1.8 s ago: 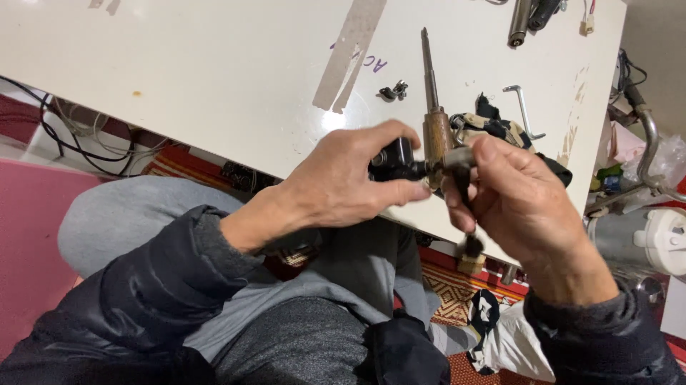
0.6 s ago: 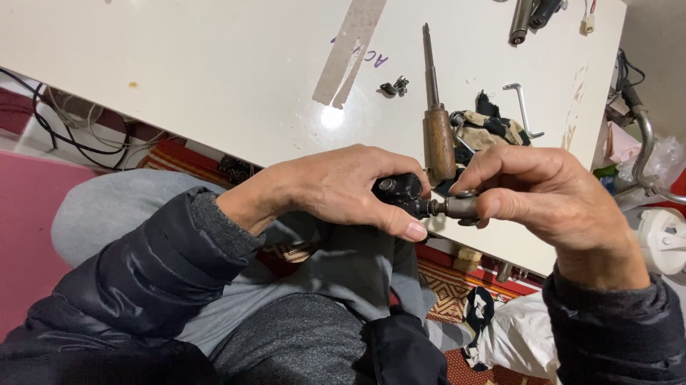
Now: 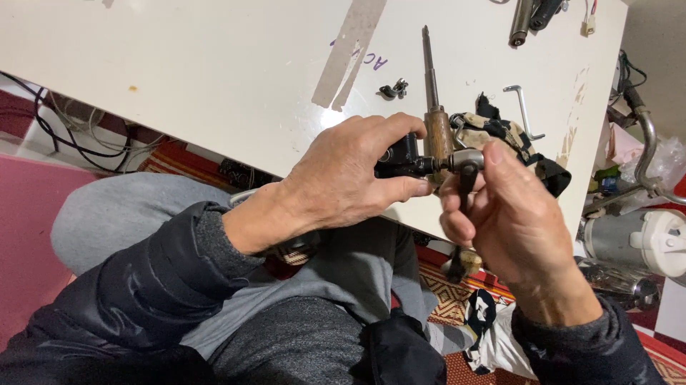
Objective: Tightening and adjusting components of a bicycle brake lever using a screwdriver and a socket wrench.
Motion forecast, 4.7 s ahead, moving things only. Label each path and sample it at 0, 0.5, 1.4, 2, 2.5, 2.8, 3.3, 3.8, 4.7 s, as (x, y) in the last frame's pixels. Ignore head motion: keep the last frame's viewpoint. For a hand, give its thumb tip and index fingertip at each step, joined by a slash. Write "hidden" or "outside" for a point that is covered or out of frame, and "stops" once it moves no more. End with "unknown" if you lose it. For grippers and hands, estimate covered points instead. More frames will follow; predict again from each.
black brake lever assembly with silver lever: (400, 159) (402, 180) (401, 166) (403, 196) (402, 212) (399, 186) (393, 164) (396, 180) (385, 162)
socket wrench with dark handle: (466, 180) (474, 192) (467, 187) (475, 208) (462, 227) (465, 205) (488, 187) (469, 191) (467, 187)
left hand: (421, 190)/(422, 140) (420, 222)/(426, 190) (423, 198)/(425, 147) (414, 241)/(426, 212) (406, 249)/(415, 235) (418, 226)/(424, 194) (419, 198)/(419, 157) (418, 222)/(420, 191) (412, 198)/(410, 158)
right hand: (498, 146)/(466, 175) (499, 180)/(478, 172) (493, 158)/(461, 162) (496, 199)/(469, 186) (480, 224)/(456, 204) (483, 184)/(449, 178) (512, 156)/(489, 160) (489, 181)/(470, 170) (488, 159)/(455, 158)

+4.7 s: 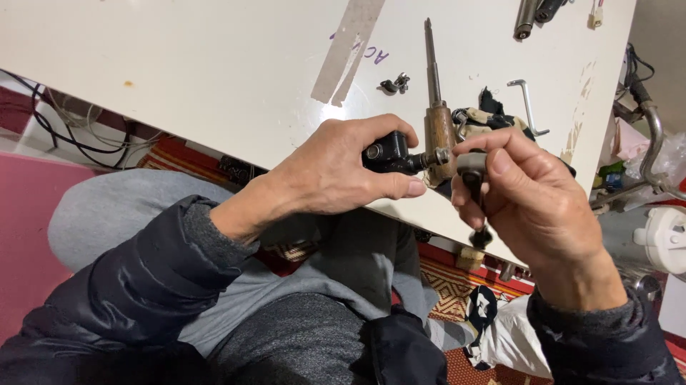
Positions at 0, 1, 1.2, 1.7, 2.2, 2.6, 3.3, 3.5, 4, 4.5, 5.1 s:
black brake lever assembly with silver lever: (388, 155) (385, 163) (385, 164) (393, 197) (389, 164) (390, 184) (392, 200) (394, 177) (388, 171) (399, 190) (388, 163)
socket wrench with dark handle: (472, 181) (446, 184) (472, 184) (454, 211) (446, 184) (464, 193) (454, 213) (458, 194) (470, 192) (461, 201) (456, 187)
left hand: (416, 191)/(414, 151) (408, 194)/(407, 152) (410, 200)/(408, 164) (408, 238)/(415, 212) (410, 196)/(412, 151) (408, 222)/(415, 190) (407, 241)/(413, 217) (416, 212)/(416, 182) (413, 209)/(412, 170) (414, 231)/(403, 199) (411, 199)/(398, 156)
right hand: (495, 151)/(460, 151) (468, 154)/(449, 175) (491, 159)/(463, 158) (472, 202)/(448, 189) (471, 157)/(432, 155) (484, 175)/(458, 169) (470, 204)/(448, 192) (475, 170)/(444, 166) (493, 171)/(472, 165) (481, 197)/(459, 182) (480, 160)/(447, 157)

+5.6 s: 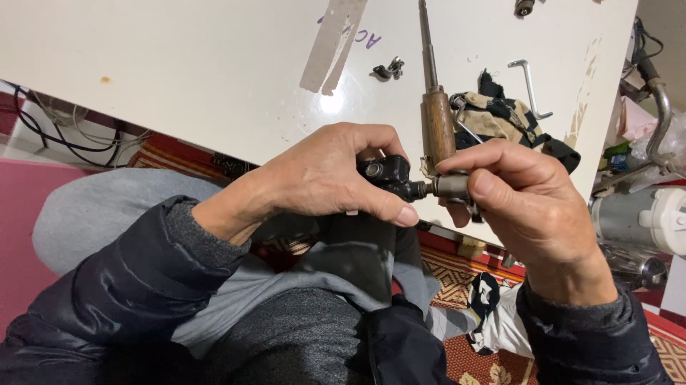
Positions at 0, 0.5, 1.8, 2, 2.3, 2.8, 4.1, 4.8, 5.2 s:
black brake lever assembly with silver lever: (388, 176) (389, 159) (384, 173) (383, 157) (379, 150) (388, 182) (384, 156) (391, 191) (391, 185)
socket wrench with dark handle: (456, 190) (457, 177) (448, 189) (442, 181) (462, 182) (450, 198) (444, 180) (455, 206) (457, 199)
left hand: (404, 221)/(401, 182) (413, 197)/(403, 157) (402, 213)/(399, 174) (399, 188)/(395, 146) (400, 183)/(392, 141) (399, 227)/(399, 189) (400, 181)/(396, 138) (404, 235)/(402, 204) (410, 228)/(407, 188)
right hand: (477, 178)/(451, 169) (475, 153)/(442, 147) (465, 169)/(440, 159) (466, 155)/(450, 173) (486, 157)/(460, 157) (471, 188)/(451, 177) (468, 155)/(435, 155) (473, 200)/(454, 183) (477, 187)/(451, 175)

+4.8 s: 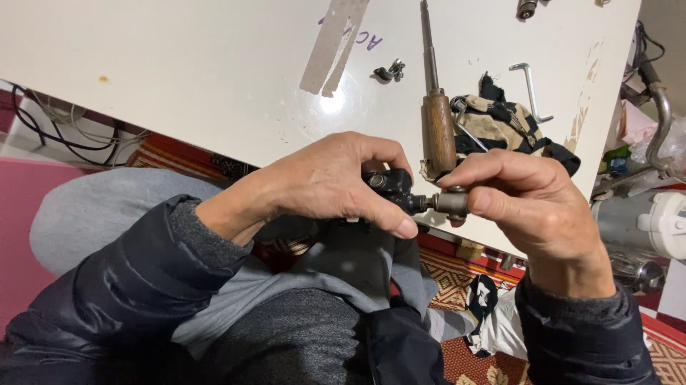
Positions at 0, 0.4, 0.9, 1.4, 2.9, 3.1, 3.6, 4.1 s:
black brake lever assembly with silver lever: (391, 189) (390, 183) (389, 158) (392, 153) (384, 169) (384, 180) (383, 160) (376, 159)
socket wrench with dark handle: (454, 204) (457, 198) (451, 182) (476, 176) (457, 181) (452, 193) (448, 177) (467, 173)
left hand: (404, 234)/(402, 203) (410, 226)/(406, 187) (411, 189)/(403, 146) (401, 176)/(401, 123) (406, 211)/(405, 168) (400, 225)/(400, 186) (401, 189)/(393, 148) (399, 196)/(393, 154)
right hand: (472, 199)/(454, 182) (477, 185)/(450, 174) (475, 175)/(454, 150) (498, 153)/(456, 145) (479, 163)/(457, 159) (473, 185)/(451, 170) (465, 154)/(426, 147) (489, 149)/(457, 138)

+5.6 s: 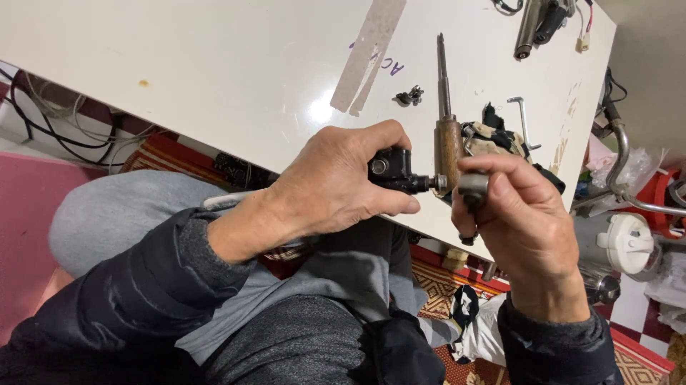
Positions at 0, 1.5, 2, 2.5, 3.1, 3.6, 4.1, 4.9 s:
black brake lever assembly with silver lever: (391, 171) (395, 194) (397, 195) (396, 176) (394, 184) (394, 188) (389, 167) (395, 189)
socket wrench with dark handle: (473, 195) (454, 211) (460, 216) (452, 202) (459, 206) (456, 210) (467, 190) (459, 207)
left hand: (411, 206)/(404, 165) (409, 240)/(403, 201) (413, 243)/(408, 203) (408, 204)/(404, 165) (413, 227)/(408, 184) (411, 226)/(409, 188) (409, 200)/(402, 157) (415, 231)/(412, 192)
right hand: (494, 179)/(467, 162) (474, 204)/(454, 188) (476, 211)/(454, 194) (474, 180)/(440, 172) (483, 191)/(458, 182) (472, 195)/(447, 183) (493, 169)/(456, 163) (479, 194)/(448, 184)

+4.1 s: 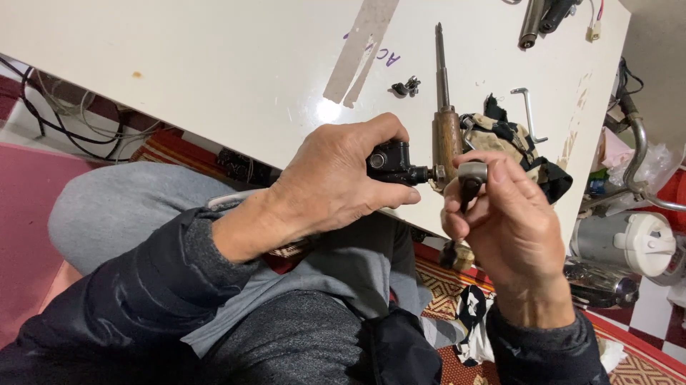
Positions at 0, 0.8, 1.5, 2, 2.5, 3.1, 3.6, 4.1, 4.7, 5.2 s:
black brake lever assembly with silver lever: (390, 164) (397, 185) (390, 168) (393, 193) (386, 165) (395, 191) (391, 165) (394, 175) (394, 181) (393, 171)
socket wrench with dark handle: (469, 186) (462, 203) (465, 196) (452, 213) (456, 194) (455, 210) (442, 190) (462, 203) (452, 206) (448, 197)
left hand: (411, 197)/(404, 154) (416, 228)/(414, 188) (412, 204)/(405, 160) (410, 236)/(406, 198) (403, 199)/(398, 152) (410, 237)/(408, 199) (396, 190)/(403, 141) (410, 213)/(408, 170) (410, 221)/(408, 182) (409, 205)/(405, 160)
right hand: (496, 165)/(459, 159) (482, 190)/(450, 180) (491, 177)/(465, 163) (470, 200)/(445, 186) (479, 170)/(448, 165) (472, 199)/(449, 190) (465, 169)/(429, 162) (484, 182)/(462, 175) (472, 184)/(446, 184) (473, 174)/(441, 173)

